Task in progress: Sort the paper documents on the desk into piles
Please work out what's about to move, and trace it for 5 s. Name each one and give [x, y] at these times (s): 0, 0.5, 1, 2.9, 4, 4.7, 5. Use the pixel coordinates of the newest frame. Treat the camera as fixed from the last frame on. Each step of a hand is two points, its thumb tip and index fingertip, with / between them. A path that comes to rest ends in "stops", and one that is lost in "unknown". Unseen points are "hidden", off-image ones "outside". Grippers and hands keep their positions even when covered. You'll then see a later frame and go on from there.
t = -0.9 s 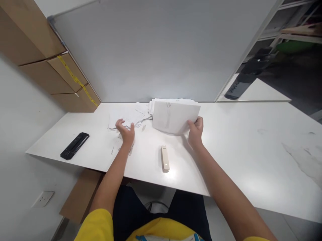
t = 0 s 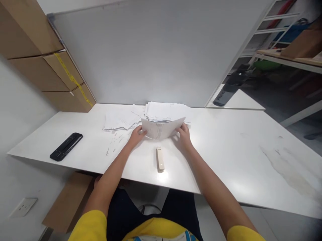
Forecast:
white papers with round seal: [162, 129] [166, 121] [184, 196] [167, 113] [165, 109] stops
white printed form: hidden hidden hidden [123, 118] [155, 143] [168, 131] [174, 124]
left hand: [147, 132]/[145, 129] [137, 125]/[140, 128] [146, 130]/[148, 131] [159, 158]/[159, 146] [151, 154]/[157, 156] [122, 129]/[125, 125] [118, 127]/[119, 122]
right hand: [177, 128]/[177, 126] [184, 129]/[183, 127] [207, 186]/[207, 183] [186, 115]/[186, 113] [162, 135]/[157, 134] [173, 129]/[174, 123] [180, 124]/[180, 120]

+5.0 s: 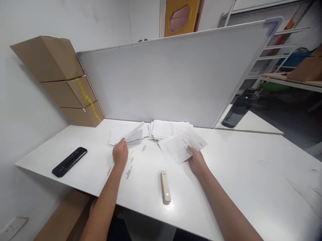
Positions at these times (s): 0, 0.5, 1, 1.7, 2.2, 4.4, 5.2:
white printed form: [182, 145] [171, 154] hidden hidden hidden hidden hidden
white printed sheet with table: [132, 135] [166, 144] [171, 144] [164, 140] [172, 172] [177, 130] [174, 131]
left hand: [124, 143]/[125, 138] [159, 158]/[165, 152] [157, 147]/[153, 141] [152, 144]/[148, 139] [149, 146]/[150, 144] [166, 192]/[166, 174] [122, 139]/[123, 142]
right hand: [188, 145]/[188, 140] [178, 146]/[168, 142] [174, 150]/[174, 141] [175, 152]/[174, 145] [196, 195]/[191, 183] [189, 142]/[194, 134] [179, 140]/[186, 134]

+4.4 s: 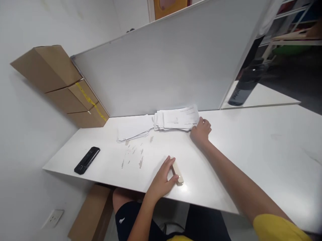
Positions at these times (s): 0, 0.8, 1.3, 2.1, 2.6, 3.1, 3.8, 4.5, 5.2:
white sheet with faint text: hidden [136, 126] [160, 148] [169, 144] [175, 145] [177, 148] hidden hidden hidden
ID card photocopy sheet: hidden hidden [133, 130] [134, 129] [149, 144] [162, 148] [168, 144] [170, 132] [173, 138]
left hand: [175, 176]/[173, 161] [128, 134]/[130, 137] [140, 147]/[140, 153] [134, 139]/[135, 136] [149, 153]/[150, 154] [156, 157]/[158, 158] [154, 154]/[149, 143] [127, 151]/[119, 145] [152, 138]/[147, 133]
right hand: [193, 128]/[198, 119] [183, 128]/[189, 121] [177, 134]/[168, 137] [187, 145]/[187, 137] [186, 143]/[184, 136] [180, 142]/[179, 138] [184, 144]/[181, 137] [186, 136]/[183, 133] [188, 138]/[186, 134]

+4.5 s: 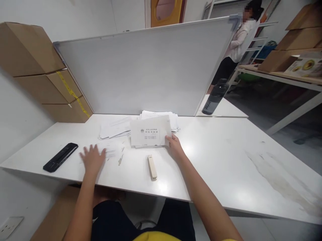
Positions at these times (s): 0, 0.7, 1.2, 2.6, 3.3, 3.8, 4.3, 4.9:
ID card photocopy sheet: [151, 132] [152, 137] [152, 136] [190, 196] [190, 183] [174, 142] [164, 117] [158, 123]
white document with text paragraphs: [108, 154] [102, 155] [102, 155] [102, 155] [102, 155] [102, 155] [102, 155] [99, 157]
left hand: [109, 149]/[102, 143] [134, 137]/[131, 132] [138, 137]/[133, 131] [163, 183]/[167, 169] [162, 181]/[168, 171] [159, 179]/[164, 171] [157, 179]/[163, 172] [128, 157]/[128, 148]
right hand: [165, 136]/[163, 134] [167, 139]/[165, 135] [164, 138]/[164, 136] [207, 195]/[205, 190] [207, 190]/[205, 184] unknown

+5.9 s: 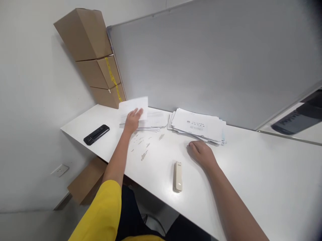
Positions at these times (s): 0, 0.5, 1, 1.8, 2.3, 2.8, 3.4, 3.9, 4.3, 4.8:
white document with text paragraphs: [133, 109] [134, 124] [129, 129] [137, 165] [147, 160] [159, 144] [156, 150] [148, 155] [151, 154] [190, 150]
left hand: [137, 122]/[142, 113] [144, 129]/[144, 122] [139, 132]/[143, 128] [152, 182]/[158, 170] [168, 181]/[177, 171] [141, 150]/[136, 143] [139, 152]/[139, 149] [128, 152]/[122, 148] [128, 155]/[125, 149] [133, 154]/[140, 151]
right hand: [191, 145]/[188, 148] [191, 145]/[189, 147] [190, 145]/[188, 147] [166, 155]/[171, 161] [170, 160]/[168, 154] [176, 149]/[177, 143] [174, 151]/[171, 151] [170, 153]/[168, 150] [172, 152]/[175, 151] [201, 170]/[201, 165]

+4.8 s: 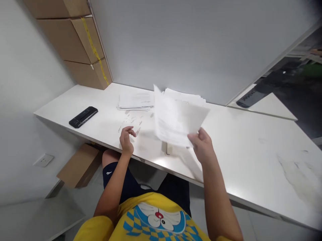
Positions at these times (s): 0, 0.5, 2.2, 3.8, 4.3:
white document with text paragraphs: [177, 120] [187, 178] hidden [184, 98] [184, 98]
white letterhead sheet: [136, 100] [136, 100] [137, 98] [154, 120] [161, 116]
left hand: [127, 130]/[133, 128] [156, 136]/[159, 132] [133, 107]/[134, 102] [145, 128]/[151, 126] [135, 112]/[135, 109]
right hand: [186, 136]/[185, 133] [211, 186]/[212, 187] unknown

